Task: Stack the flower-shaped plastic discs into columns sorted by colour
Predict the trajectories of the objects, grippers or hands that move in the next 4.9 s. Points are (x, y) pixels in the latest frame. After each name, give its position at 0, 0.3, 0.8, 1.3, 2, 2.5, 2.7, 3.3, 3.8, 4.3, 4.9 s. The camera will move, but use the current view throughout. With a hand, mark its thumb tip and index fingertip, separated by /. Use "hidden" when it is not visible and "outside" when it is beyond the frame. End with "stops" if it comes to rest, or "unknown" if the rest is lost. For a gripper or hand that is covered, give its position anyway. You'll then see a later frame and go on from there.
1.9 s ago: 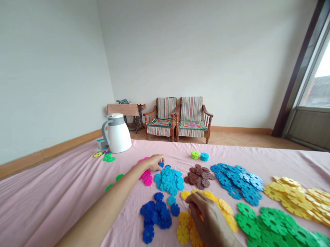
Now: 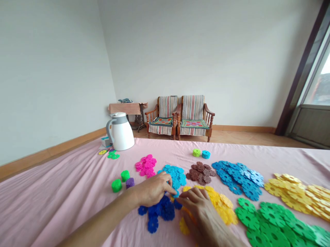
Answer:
pile of dark blue flower discs: (159, 211) (159, 211) (159, 211) (159, 211) (159, 211) (160, 207) (161, 209) (160, 206) (162, 207) (161, 209) (162, 203)
pile of light blue flower discs: (174, 176) (176, 175) (179, 174) (182, 173) (173, 171) stops
light blue flower disc: (176, 194) (173, 184) hidden hidden hidden hidden hidden hidden hidden hidden hidden
dark blue flower disc: (178, 204) (178, 204) (178, 204) (178, 204) (178, 204) (173, 217) (174, 217) (180, 213) (189, 203) (187, 205) (167, 214)
left hand: (170, 193)/(178, 201) (166, 183)/(172, 189) (172, 181)/(176, 179) (178, 178)/(184, 175) (154, 181)/(165, 182) (163, 231)/(166, 192) (165, 227)/(168, 193) (164, 222)/(165, 189) (165, 217)/(166, 190) (166, 225)/(166, 191) (145, 194)/(150, 195)
right hand: (183, 210)/(176, 210) (182, 216)/(178, 220) (186, 205)/(186, 216) (189, 201)/(188, 213) (189, 202)/(184, 208) (173, 219)/(169, 203) (184, 217)/(181, 207) (191, 209)/(187, 209) (194, 195)/(188, 195) (193, 197)/(190, 198) (179, 209)/(175, 210)

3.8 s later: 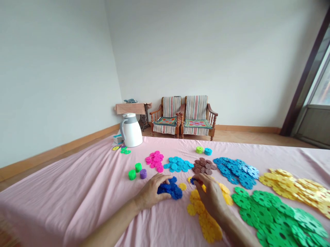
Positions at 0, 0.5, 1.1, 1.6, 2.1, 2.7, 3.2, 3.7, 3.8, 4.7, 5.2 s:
dark blue flower disc: (193, 181) (191, 183) (178, 188) hidden hidden hidden hidden hidden hidden hidden hidden
left hand: (173, 197)/(174, 178) (174, 202)/(174, 178) (157, 180)/(161, 181) (159, 200)/(159, 191) (165, 205)/(172, 197) (167, 209)/(173, 197) (167, 209)/(173, 201) (161, 208)/(173, 201) (161, 208)/(173, 200) (166, 219)/(174, 204) (164, 213)/(169, 203)
right hand: (196, 181)/(192, 182) (196, 183)/(193, 184) (185, 191)/(181, 191) (177, 192)/(174, 192) (179, 189)/(176, 189) (176, 192)/(174, 195) (185, 183)/(183, 189) (184, 185)/(183, 190) (184, 185)/(183, 191) (185, 183)/(185, 189) (182, 186)/(183, 192)

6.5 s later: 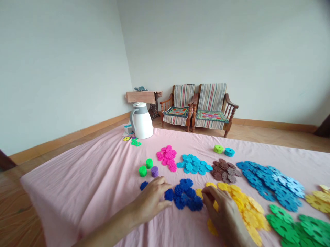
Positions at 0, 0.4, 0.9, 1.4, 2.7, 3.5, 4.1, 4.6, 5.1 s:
stack of dark blue flower discs: (169, 195) (167, 194) (144, 185) (149, 189) (169, 179) stops
left hand: (171, 205)/(175, 195) (165, 198)/(169, 195) (142, 188)/(147, 184) (146, 193)/(149, 191) (166, 182)/(171, 182) (159, 184)/(162, 194) (162, 184)/(167, 181) (163, 184)/(168, 178) (161, 184)/(165, 184)
right hand: (203, 194)/(203, 201) (203, 195)/(202, 201) (201, 196)/(201, 201) (201, 196)/(201, 202) (200, 197)/(201, 203) (186, 191)/(179, 185) (177, 172)/(175, 174) (177, 175)/(174, 179) (177, 186)/(173, 190)

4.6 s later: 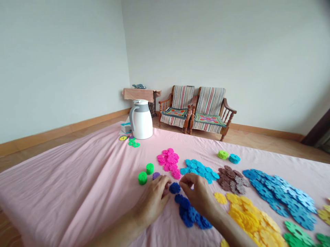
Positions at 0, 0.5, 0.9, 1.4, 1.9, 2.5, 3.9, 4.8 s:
dark blue flower disc: (179, 199) (180, 196) (177, 183) hidden hidden hidden hidden hidden
dark blue flower disc: hidden hidden hidden (185, 191) (176, 181) hidden hidden hidden
left hand: (166, 194)/(172, 187) (164, 194)/(169, 195) (164, 194)/(170, 195) (165, 193)/(170, 194) (164, 195)/(175, 178) (160, 196)/(169, 199) (163, 196)/(171, 200) (163, 194)/(172, 194)
right hand: (183, 184)/(180, 189) (183, 197)/(179, 202) (182, 184)/(177, 181) (184, 192)/(181, 187) (182, 182)/(178, 179) (184, 186)/(174, 179) (185, 192)/(172, 180) (199, 182)/(193, 182)

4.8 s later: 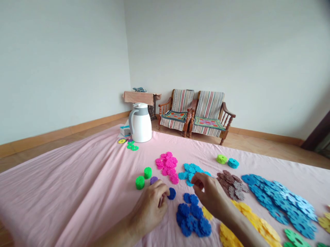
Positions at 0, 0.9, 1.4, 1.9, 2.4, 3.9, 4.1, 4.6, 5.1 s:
dark blue flower disc: (187, 198) (173, 191) hidden hidden hidden hidden hidden hidden hidden
dark blue flower disc: hidden hidden (186, 198) (186, 196) (173, 191) hidden hidden hidden hidden
dark blue flower disc: hidden hidden hidden hidden hidden (188, 208) (178, 192) (172, 191) hidden
left hand: (160, 200)/(170, 200) (165, 201)/(173, 178) stops
right hand: (198, 188)/(191, 187) (178, 190)/(177, 189) (187, 190)/(184, 189) (189, 195)/(188, 195) (180, 189)/(179, 189) (192, 211)/(184, 204) (181, 189)/(180, 184) (183, 188)/(178, 186) (183, 197)/(175, 194)

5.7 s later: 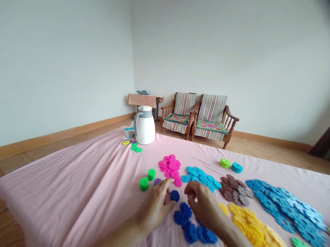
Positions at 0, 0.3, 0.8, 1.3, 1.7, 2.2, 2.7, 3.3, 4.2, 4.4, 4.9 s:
dark blue flower disc: hidden hidden (187, 213) (178, 191) (175, 193) hidden hidden hidden hidden hidden hidden
dark blue flower disc: hidden hidden hidden (184, 209) (184, 209) (185, 202) (175, 193) hidden hidden hidden hidden
left hand: (170, 203)/(176, 182) (171, 201)/(176, 181) (171, 203)/(177, 180) (176, 201)/(177, 180) (173, 202)/(178, 180) (173, 202)/(177, 180) (171, 202)/(177, 181) (171, 203)/(168, 204) (171, 202)/(176, 192) (171, 202)/(176, 196) (174, 203)/(177, 190)
right hand: (193, 199)/(185, 196) (195, 213)/(189, 207) (195, 216)/(188, 208) (183, 195)/(181, 193) (190, 202)/(186, 201) (191, 202)/(190, 201) (184, 192)/(183, 193) (191, 200)/(184, 204) (188, 199)/(179, 198) (188, 199)/(178, 199) (204, 208)/(198, 203)

